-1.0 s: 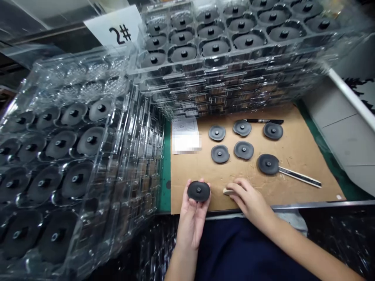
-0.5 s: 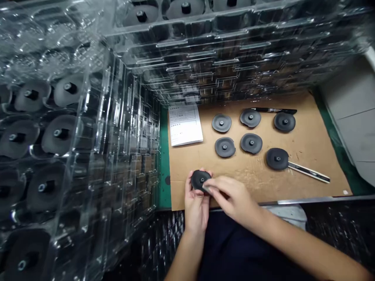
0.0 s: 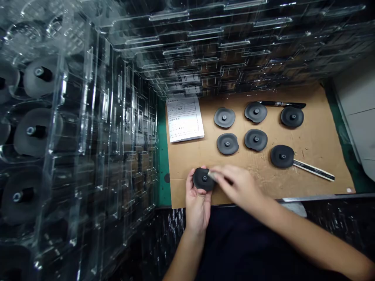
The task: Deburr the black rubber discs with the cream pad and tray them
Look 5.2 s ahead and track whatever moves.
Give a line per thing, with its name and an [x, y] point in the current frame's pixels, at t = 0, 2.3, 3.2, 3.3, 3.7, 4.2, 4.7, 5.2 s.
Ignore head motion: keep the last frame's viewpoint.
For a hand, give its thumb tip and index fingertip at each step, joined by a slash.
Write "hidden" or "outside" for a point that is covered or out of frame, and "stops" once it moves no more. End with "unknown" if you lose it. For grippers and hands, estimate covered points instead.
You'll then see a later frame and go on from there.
black rubber disc: [203, 180] [265, 272] [245, 208] [250, 215] [265, 238] [256, 236] [246, 233] [262, 247]
cream wedge pad: [212, 176] hidden [251, 185] [256, 187] [272, 182] [255, 225] [274, 200] [273, 235]
left hand: [204, 186]/[195, 171] outside/[270, 220] [232, 217]/[239, 184] [239, 228]/[241, 187] [262, 267]/[251, 199] [260, 242]/[249, 202] [254, 272]/[226, 196] outside/[236, 200]
right hand: [218, 179]/[209, 175] outside/[269, 266] [253, 193]/[246, 179] [257, 194]/[249, 180] [274, 186]/[267, 173] [296, 242]/[264, 227] [277, 202]/[265, 190] [304, 244]/[302, 236]

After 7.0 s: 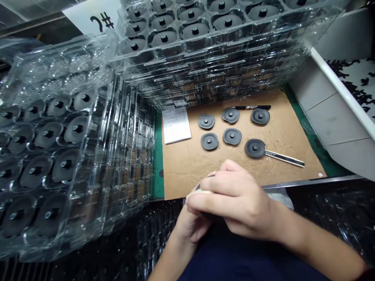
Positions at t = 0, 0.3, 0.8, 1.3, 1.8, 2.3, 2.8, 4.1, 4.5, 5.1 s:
black rubber disc: [202, 191] [202, 194] [206, 193] [209, 179] [212, 204] [206, 194] [198, 189] [223, 204] [216, 207] outside
cream wedge pad: [198, 194] [228, 169] [230, 170] [191, 182] [204, 173] [211, 168] [212, 171] stops
left hand: [206, 198]/[212, 179] [185, 206]/[202, 173] [190, 206]/[206, 175] [208, 196]/[206, 171] [204, 202]/[212, 186] [188, 200]/[210, 174] [177, 184]/[206, 172] [234, 227]/[204, 168] [224, 214]/[211, 213] [14, 77]/[9, 79]
right hand: [212, 193]/[196, 195] [231, 168]/[224, 164] [233, 171]/[226, 162] [210, 202]/[195, 190] [210, 195]/[195, 195] [215, 165]/[208, 161] [231, 184]/[220, 180] [235, 211]/[236, 203] [239, 182]/[234, 185] [227, 173]/[221, 171]

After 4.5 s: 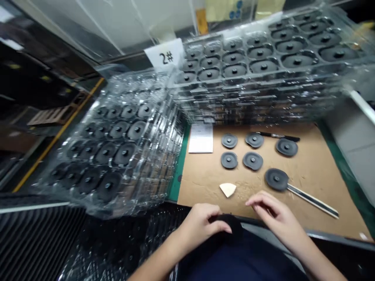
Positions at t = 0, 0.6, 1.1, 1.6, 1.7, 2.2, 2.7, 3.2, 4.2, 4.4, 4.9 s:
black rubber disc: [226, 223] [118, 97] [152, 92] stops
black rubber disc: [229, 160] [229, 160] [229, 160] [229, 160] [226, 158] [221, 187] [208, 185] [221, 184] [228, 195] stops
utility knife: [312, 201] [312, 201] [312, 201] [312, 201] [312, 201] [312, 201] [296, 190] [306, 194] [261, 213] [261, 214] [256, 217]
left hand: [233, 233]/[220, 228] [125, 97]/[119, 96] [149, 108]/[141, 102] [193, 216]/[191, 200] [201, 212]/[200, 198] [212, 186]/[218, 172] [193, 183]/[207, 171] [206, 182]/[220, 171] [212, 192]/[224, 176] [211, 193]/[221, 175] [213, 192]/[222, 173]
right hand: [253, 206]/[247, 207] [242, 194]/[236, 190] [243, 192]/[236, 189] [230, 169]/[232, 155] [225, 166]/[229, 148] [223, 203]/[221, 170] [277, 192]/[278, 178] [303, 196]/[308, 193] [257, 218]/[254, 205] [258, 218]/[254, 205] [253, 224]/[249, 209]

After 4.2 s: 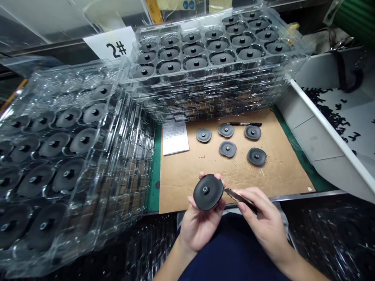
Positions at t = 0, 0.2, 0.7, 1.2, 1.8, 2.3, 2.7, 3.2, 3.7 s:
black rubber disc: [208, 192] [207, 192] [209, 191] [210, 191] [210, 189] [211, 189] [201, 183] [193, 184] [190, 187]
utility knife: [241, 200] [241, 201] [237, 205] [241, 201] [236, 206] [241, 200] [283, 164] [278, 165] [278, 165]
left hand: [191, 195]/[201, 174] [190, 196]/[199, 174] [192, 193]/[200, 171] [195, 193]/[201, 170] [194, 191]/[202, 169] [196, 191]/[202, 170] [190, 188]/[193, 171] [185, 188]/[185, 174] [184, 191]/[185, 175]
right hand: [238, 206]/[233, 195] [239, 206]/[233, 194] [236, 213]/[229, 200] [239, 206]/[233, 194] [236, 211]/[230, 199] [239, 207]/[233, 195] [279, 175]/[285, 160] [215, 184]/[213, 173] [213, 185]/[207, 178]

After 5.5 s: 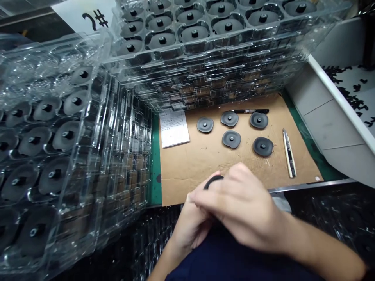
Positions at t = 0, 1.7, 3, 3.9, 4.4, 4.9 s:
cream wedge pad: [191, 197] [196, 204] [192, 218] [195, 188] [222, 189] [212, 195]
black rubber disc: hidden [201, 191] hidden [204, 181] [211, 190] [210, 205]
right hand: [218, 192]/[200, 185] [208, 203]/[194, 201] [211, 206]/[197, 205] [211, 193]/[198, 188] [227, 191]/[215, 189] [214, 192]/[199, 194]

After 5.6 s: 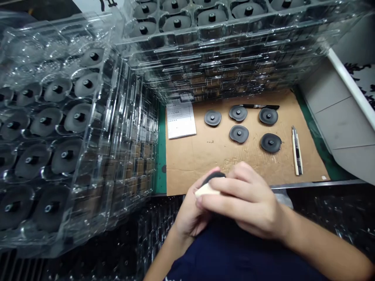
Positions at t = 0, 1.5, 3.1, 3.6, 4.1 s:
cream wedge pad: [206, 190] [222, 172] [195, 195] [232, 171] [220, 184]
black rubber disc: hidden [211, 191] [211, 180] [206, 179] [210, 182]
right hand: [230, 195]/[212, 195] [230, 173]/[220, 171] [214, 190]/[198, 190] [233, 172]/[227, 169] [230, 197]/[216, 191]

